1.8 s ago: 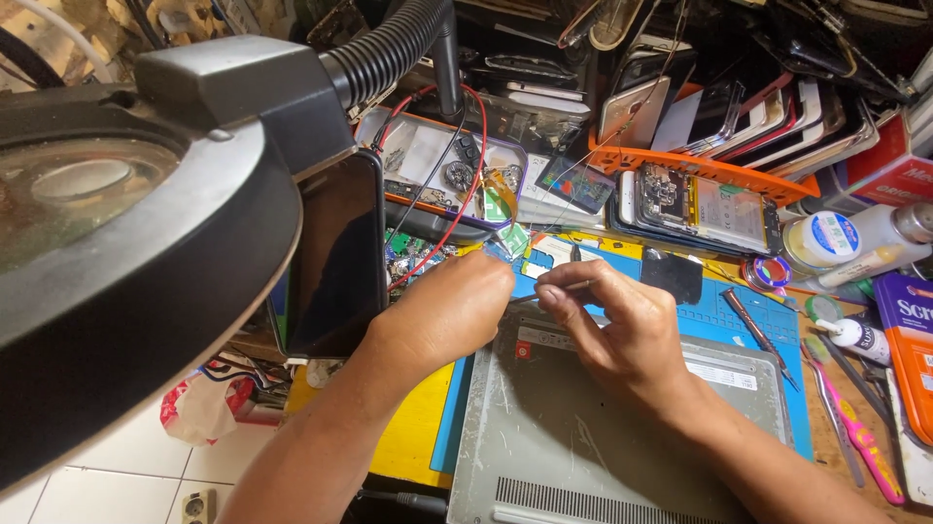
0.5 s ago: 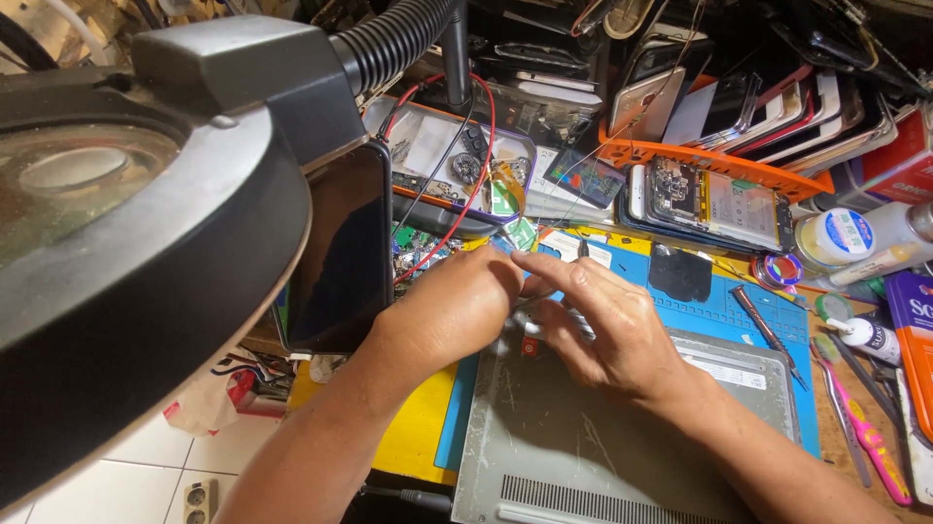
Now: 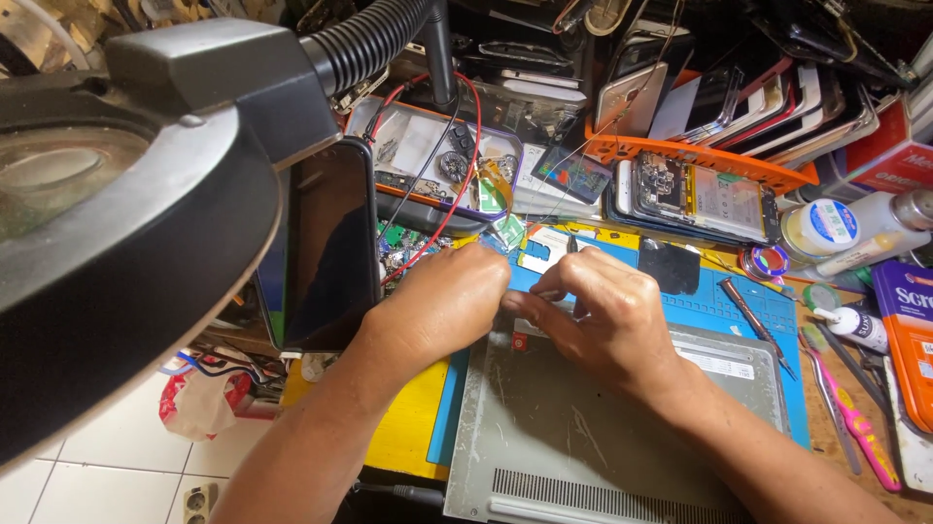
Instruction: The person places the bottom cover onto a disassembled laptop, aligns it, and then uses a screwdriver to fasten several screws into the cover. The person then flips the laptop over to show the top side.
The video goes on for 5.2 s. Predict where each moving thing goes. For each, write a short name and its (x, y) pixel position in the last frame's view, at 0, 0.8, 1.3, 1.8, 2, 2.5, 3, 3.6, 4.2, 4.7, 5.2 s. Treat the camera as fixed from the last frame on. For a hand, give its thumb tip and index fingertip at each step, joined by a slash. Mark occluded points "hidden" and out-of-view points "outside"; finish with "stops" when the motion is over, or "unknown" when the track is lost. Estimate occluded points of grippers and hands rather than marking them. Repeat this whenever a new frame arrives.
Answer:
thin silver screwdriver: (548, 294) (548, 289) (549, 294) (538, 288) (540, 290) (523, 291) stops
left hand: (487, 296)/(490, 293) (486, 300)/(487, 286) (483, 299)/(485, 288) (482, 300)/(488, 287) (479, 297)/(489, 289) (473, 309)/(505, 269) (500, 305)/(520, 266) (476, 327)/(491, 312) (461, 344)/(497, 310) stops
right hand: (518, 297)/(531, 292) (529, 289)/(535, 284) (535, 291)/(539, 291) (526, 292)/(519, 283) (528, 293)/(517, 275) (532, 284)/(520, 232) (537, 286)/(528, 232) (533, 286)/(525, 237) (530, 280)/(518, 238) (516, 288)/(514, 247) (522, 282)/(522, 245)

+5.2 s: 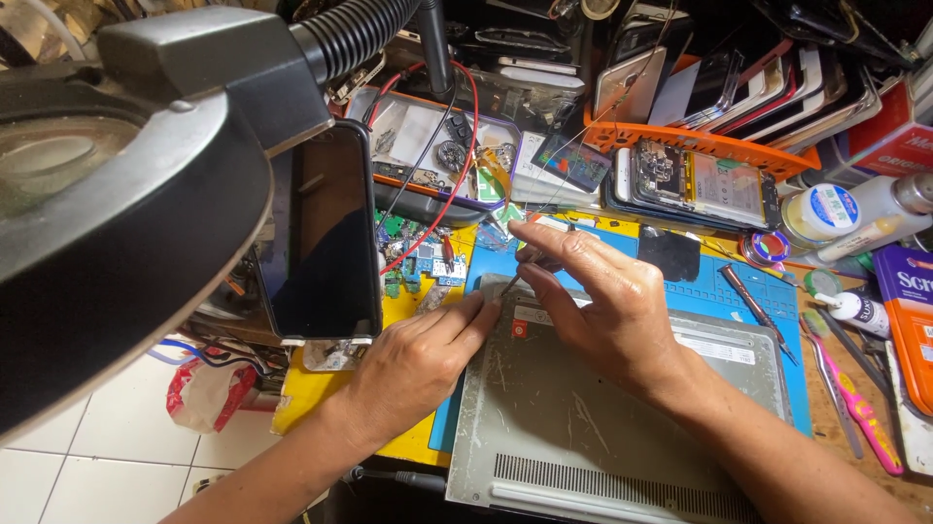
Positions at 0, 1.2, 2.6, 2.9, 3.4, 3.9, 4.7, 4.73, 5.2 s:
thin silver screwdriver: (523, 269) (523, 268) (545, 263) (540, 265) (532, 268) (525, 271) hidden hidden hidden
left hand: (459, 332)/(496, 299) (462, 331)/(495, 303) (460, 333)/(505, 299) (461, 332)/(497, 306) (459, 336)/(493, 311) (455, 333)/(489, 306) (585, 261)/(593, 256) (584, 261)/(593, 256) (596, 329)/(596, 294)
right hand: (521, 268)/(520, 230) (517, 271)/(515, 230) (552, 270)/(522, 224) (512, 305)/(484, 273) (520, 287)/(476, 275) (527, 305)/(520, 279) (609, 391)/(615, 381) (606, 387)/(616, 380) (755, 367)/(737, 295)

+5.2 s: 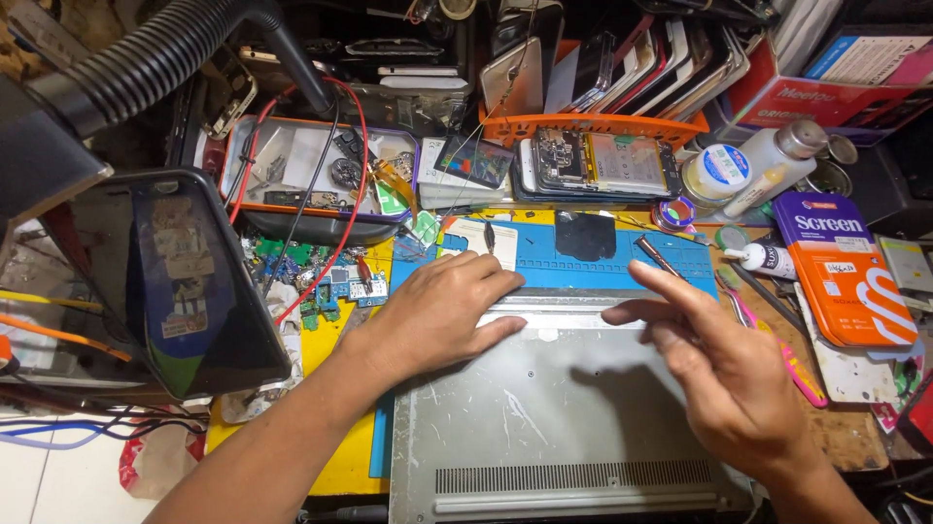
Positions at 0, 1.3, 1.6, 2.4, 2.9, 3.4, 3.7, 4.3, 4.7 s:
left hand: (520, 324)/(516, 288) (535, 387)/(542, 367) (541, 378)/(549, 371) (550, 378)/(534, 368) (546, 383)/(551, 372) (535, 373)/(542, 376) (538, 374)/(543, 375) (530, 334)/(530, 293) (528, 330)/(527, 287)
right hand: (657, 337)/(630, 270) (545, 367)/(552, 360) (571, 367)/(553, 335) (544, 368)/(569, 363) (554, 358)/(569, 357) (555, 376)/(549, 350) (562, 359)/(553, 347) (539, 240)/(536, 235) (596, 327)/(606, 329)

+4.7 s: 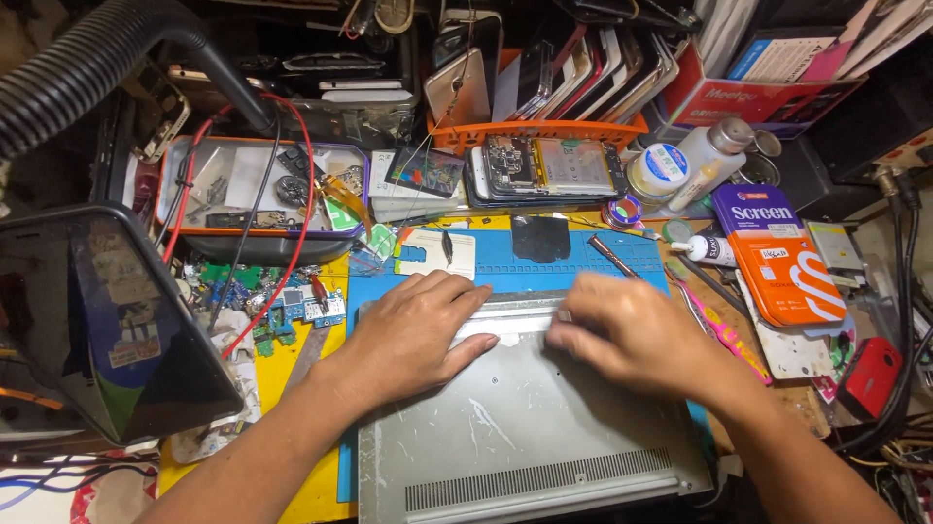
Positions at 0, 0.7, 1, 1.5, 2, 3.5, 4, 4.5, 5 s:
thin silver screwdriver: hidden hidden hidden (593, 364) (593, 366) (617, 366) (614, 365) hidden hidden
left hand: (490, 337)/(487, 294) (495, 341)/(489, 293) (495, 340)/(489, 293) (496, 341)/(490, 293) (507, 351)/(510, 296) (586, 383)/(580, 370) (583, 379)/(566, 374) (577, 375)/(567, 369) (577, 372)/(583, 339)
right hand: (555, 329)/(565, 330) (559, 377)/(568, 368) (566, 372)/(566, 360) (614, 359)/(601, 352) (605, 354)/(589, 350) (589, 367)/(618, 366) (576, 368)/(600, 363) (584, 363)/(580, 348) (663, 328)/(652, 311)

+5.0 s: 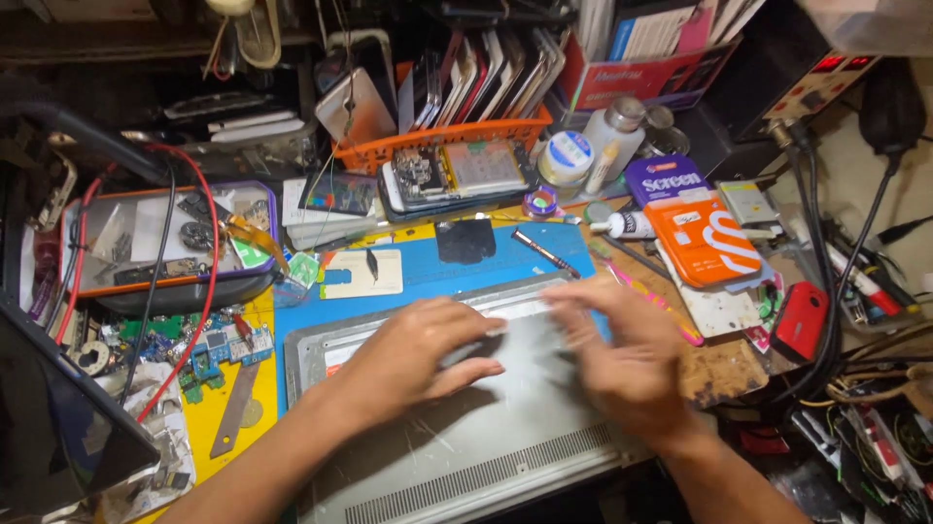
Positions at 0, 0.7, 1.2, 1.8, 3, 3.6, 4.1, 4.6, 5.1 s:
silver Dell laptop: (459, 408) (460, 397) (466, 398) (477, 405) (495, 333) (503, 397) (481, 393) (464, 400) (456, 391)
left hand: (495, 361)/(499, 327) (322, 392)/(263, 326) (324, 385)/(245, 327) (306, 395)/(273, 351) (261, 501)/(192, 442) outside outside outside/(456, 451) outside/(484, 437)
right hand: (553, 304)/(544, 289) (596, 309)/(600, 287) (580, 333)/(583, 299) (602, 334)/(610, 305) (644, 286)/(712, 240) (648, 369)/(662, 344) (659, 411)/(618, 364) (646, 426)/(633, 379) (694, 386)/(685, 371)

